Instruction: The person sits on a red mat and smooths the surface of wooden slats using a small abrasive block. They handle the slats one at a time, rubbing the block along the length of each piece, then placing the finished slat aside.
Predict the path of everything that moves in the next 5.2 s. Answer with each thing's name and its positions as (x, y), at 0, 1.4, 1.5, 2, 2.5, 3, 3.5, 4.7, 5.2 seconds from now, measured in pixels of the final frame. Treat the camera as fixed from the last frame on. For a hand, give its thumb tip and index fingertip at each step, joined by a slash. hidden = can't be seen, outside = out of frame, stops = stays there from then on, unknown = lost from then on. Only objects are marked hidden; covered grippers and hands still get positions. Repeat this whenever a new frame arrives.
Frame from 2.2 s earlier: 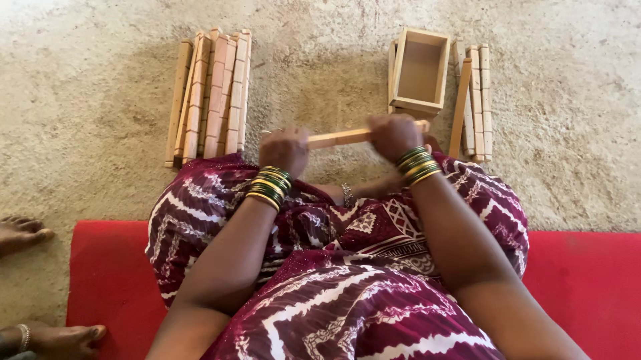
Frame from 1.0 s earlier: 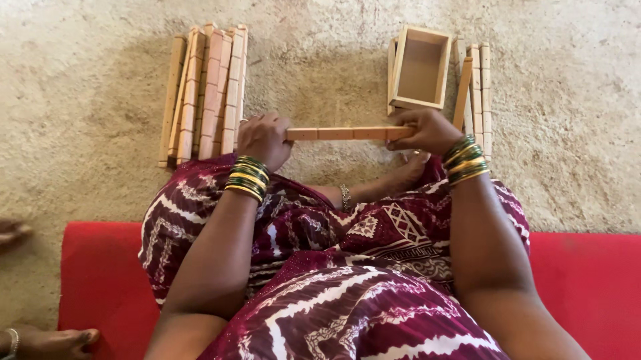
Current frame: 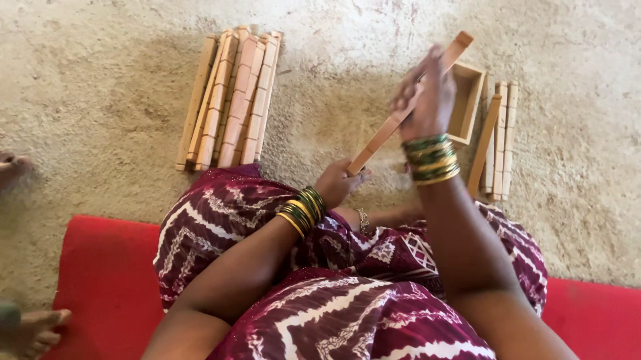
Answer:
pinkish notched wooden slat: (403, 110) (310, 129) (306, 124) (307, 129) (321, 110) (229, 33) (226, 88) (226, 100) (226, 100)
left hand: (365, 175)/(366, 173) (268, 72)/(280, 105) (256, 59)/(274, 94) (255, 63)/(273, 87) (330, 90)/(334, 114) (244, 70)/(215, 44) (246, 103)/(225, 80) (324, 169)/(320, 155) (328, 174)/(324, 162)
right hand: (439, 49)/(423, 74) (345, 195)/(349, 201) (342, 194)/(349, 201) (349, 204)/(350, 208) (351, 192)/(351, 193) (349, 186)/(360, 197) (393, 164)/(390, 160) (487, 167)/(497, 169) (491, 164)/(501, 167)

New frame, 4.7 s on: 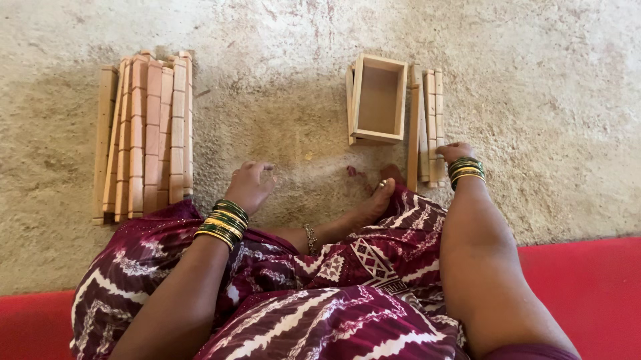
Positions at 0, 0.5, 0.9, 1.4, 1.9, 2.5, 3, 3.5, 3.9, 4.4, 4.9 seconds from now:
pale notched wooden slat: (440, 127) (442, 126) (421, 75) (262, 171) (276, 183) (277, 175) (265, 171) (279, 180) (273, 175) (266, 172) (265, 167)
small piece of sandpaper: hidden hidden hidden (342, 167) (345, 164) (318, 171) hidden hidden hidden hidden hidden
left hand: (274, 180)/(268, 166) (279, 184)/(274, 171) (291, 169)/(288, 159) (274, 128)/(287, 131) (311, 148)/(316, 144) (311, 161)/(294, 133) (297, 141)/(298, 139) (300, 148)/(311, 161) (287, 147)/(298, 155) (283, 146)/(302, 153) (276, 140)/(296, 148)
right hand: (433, 148)/(442, 148) (436, 145)/(446, 145) (426, 111)/(435, 112) (347, 167)/(335, 154) (347, 148)/(342, 143) (314, 161)/(310, 151) (310, 173)/(294, 156) (327, 158)/(313, 137) (307, 166)/(282, 144) (303, 165)/(278, 138) (320, 155)/(298, 127)

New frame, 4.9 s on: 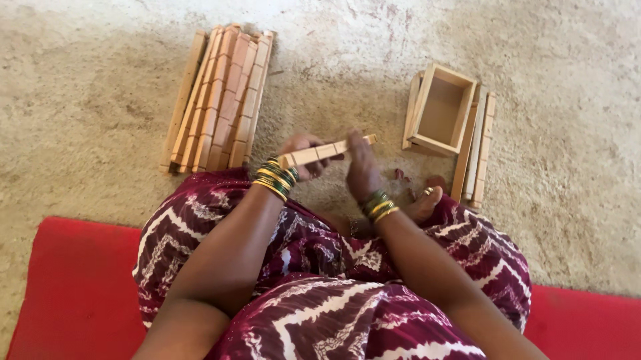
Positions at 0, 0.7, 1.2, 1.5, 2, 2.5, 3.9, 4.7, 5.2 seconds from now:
pale notched wooden slat: (327, 151) (329, 139) (324, 139) (327, 138) (332, 139) (319, 130) (328, 127) (325, 128) (326, 134)
small piece of sandpaper: hidden hidden (336, 139) (343, 133) (303, 132) (375, 136) (287, 109) (384, 142) (379, 143)
left hand: (326, 133)/(342, 146) (260, 84)/(275, 72) (284, 92)/(297, 90) (285, 94)/(297, 90) (287, 95)/(296, 90) (255, 81)/(259, 72) (262, 82)/(286, 80) (268, 76)/(270, 79) (259, 73)/(288, 78)
right hand: (362, 157)/(348, 126) (343, 161)/(326, 123) (362, 149)/(354, 125) (349, 153)/(347, 129) (316, 152)/(309, 141) (377, 136)/(378, 135) (296, 123)/(297, 118) (378, 132)/(385, 138) (376, 136)/(378, 136)

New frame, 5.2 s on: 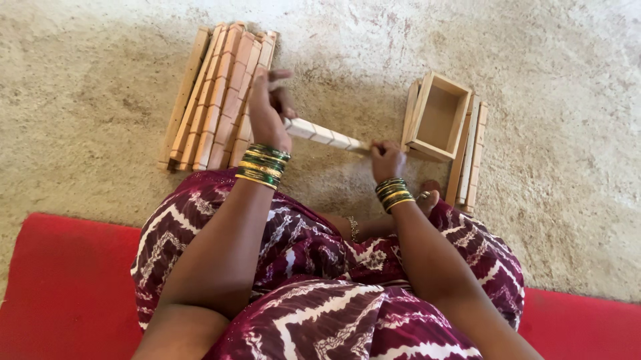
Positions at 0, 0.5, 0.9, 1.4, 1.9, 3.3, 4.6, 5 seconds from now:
pale notched wooden slat: (327, 136) (325, 136) (325, 135) (320, 135) (309, 129) (320, 139) (320, 140) (314, 137)
small piece of sandpaper: (374, 148) (312, 120) (365, 146) (320, 124) (371, 150) (325, 133) (366, 156) (358, 152)
left hand: (262, 73)/(290, 79) (270, 75)/(297, 79) (256, 75)/(285, 83) (245, 80)/(270, 87) (240, 77)/(247, 74) (259, 80)/(277, 83) (268, 68)/(285, 80) (274, 77)/(280, 94)
right hand: (371, 141)/(372, 141) (316, 129)/(317, 127) (364, 142)/(364, 143) (321, 128)/(321, 129) (365, 141)/(368, 141) (322, 136)/(322, 138) (363, 155)/(362, 154) (354, 149)/(354, 149)

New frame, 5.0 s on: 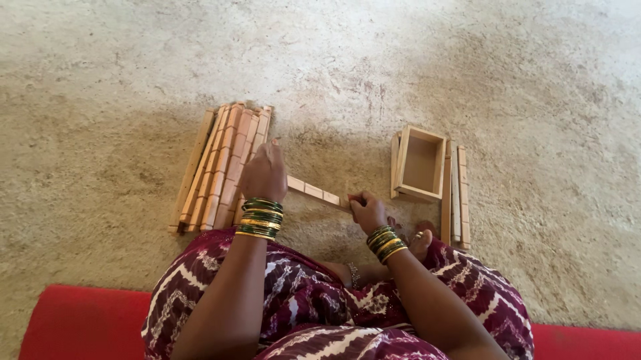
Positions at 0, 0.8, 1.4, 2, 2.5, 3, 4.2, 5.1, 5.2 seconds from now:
pale notched wooden slat: (311, 190) (317, 190) (318, 196) (322, 197) (326, 195) (322, 193) (322, 188) (312, 181) (313, 181)
small piece of sandpaper: (354, 200) (355, 202) (349, 206) (366, 206) (368, 202) (361, 200) (371, 205) (381, 189) (383, 189)
left hand: (271, 141)/(277, 155) (270, 142)/(277, 144) (267, 144)/(277, 143) (265, 145)/(276, 145) (274, 143)/(287, 152) (271, 145)/(284, 151) (311, 155)/(309, 155) (292, 165)/(303, 167) (295, 168)/(302, 168)
right hand: (350, 198)/(350, 198) (353, 199)/(353, 199) (354, 199)/(353, 199) (361, 202)/(359, 200) (364, 195)/(364, 193) (355, 194)/(354, 191) (367, 193)/(363, 188) (389, 185)/(382, 181) (391, 184)/(382, 182)

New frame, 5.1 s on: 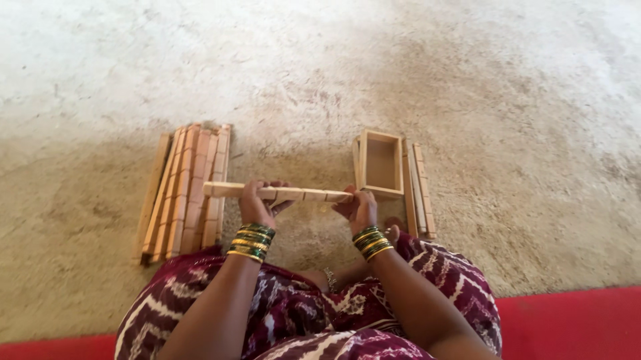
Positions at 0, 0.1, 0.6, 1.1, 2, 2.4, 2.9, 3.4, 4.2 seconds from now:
pale notched wooden slat: (280, 193) (281, 192) (266, 200) (275, 198) (240, 205) (249, 197) (254, 192) (259, 203) (328, 263)
left hand: (258, 180)/(269, 180) (262, 181)/(269, 181) (249, 187)/(256, 188) (264, 178)/(269, 184) (217, 168)/(226, 188) (245, 174)/(248, 194) (250, 175)/(260, 194) (242, 171)/(263, 181) (340, 254)/(339, 237)
right hand: (356, 188)/(349, 184) (357, 186)/(348, 185) (325, 194)/(324, 194) (311, 247)/(318, 246) (283, 270)/(285, 266) (286, 262)/(291, 260) (286, 260)/(291, 257) (302, 229)/(297, 264) (355, 187)/(347, 187)

